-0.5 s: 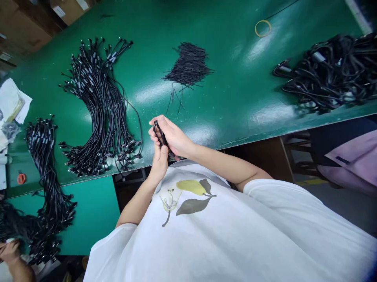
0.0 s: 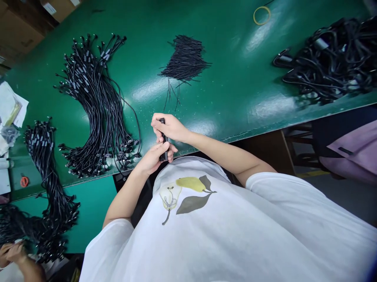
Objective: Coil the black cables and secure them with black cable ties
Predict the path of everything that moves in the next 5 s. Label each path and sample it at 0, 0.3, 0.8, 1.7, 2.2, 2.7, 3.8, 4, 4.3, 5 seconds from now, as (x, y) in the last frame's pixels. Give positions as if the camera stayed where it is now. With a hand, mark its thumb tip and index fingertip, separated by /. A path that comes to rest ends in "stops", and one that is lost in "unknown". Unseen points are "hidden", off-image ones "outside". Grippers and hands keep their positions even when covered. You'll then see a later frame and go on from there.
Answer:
coiled black cable: (164, 142) (172, 140) (175, 137) (166, 132) (161, 129) (166, 134) (164, 136) (155, 131) (158, 131) (157, 136)
black cable tie: hidden hidden hidden (207, 60) (191, 103) hidden hidden (157, 131) (158, 132) (157, 135)
left hand: (172, 142)/(176, 150) (175, 146)/(177, 142) (177, 135)/(182, 142) (167, 133)/(172, 135) (162, 130)/(166, 127) (168, 139)/(166, 142) (165, 134)/(166, 139) (156, 130)/(157, 127) (164, 139)/(167, 143) (161, 138)/(164, 136)
right hand: (149, 124)/(155, 128) (160, 111)/(164, 125) (166, 97)/(168, 110) (208, 64)/(208, 62) (192, 100)/(190, 101) (166, 141)/(164, 141) (165, 139)/(169, 140) (159, 131)/(163, 132) (158, 130)/(162, 134) (159, 133)/(163, 136)

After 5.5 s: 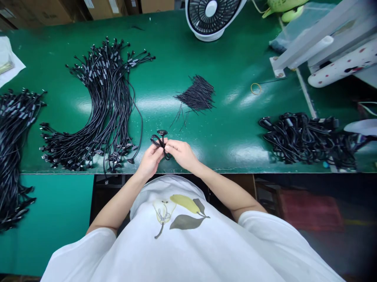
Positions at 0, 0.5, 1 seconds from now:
coiled black cable: (163, 145) (159, 138) (163, 138)
left hand: (164, 147)/(166, 141) (161, 140)/(159, 133) (159, 136)/(159, 135)
right hand: (165, 146)/(165, 153) (169, 148)/(162, 136) (172, 144)/(166, 133)

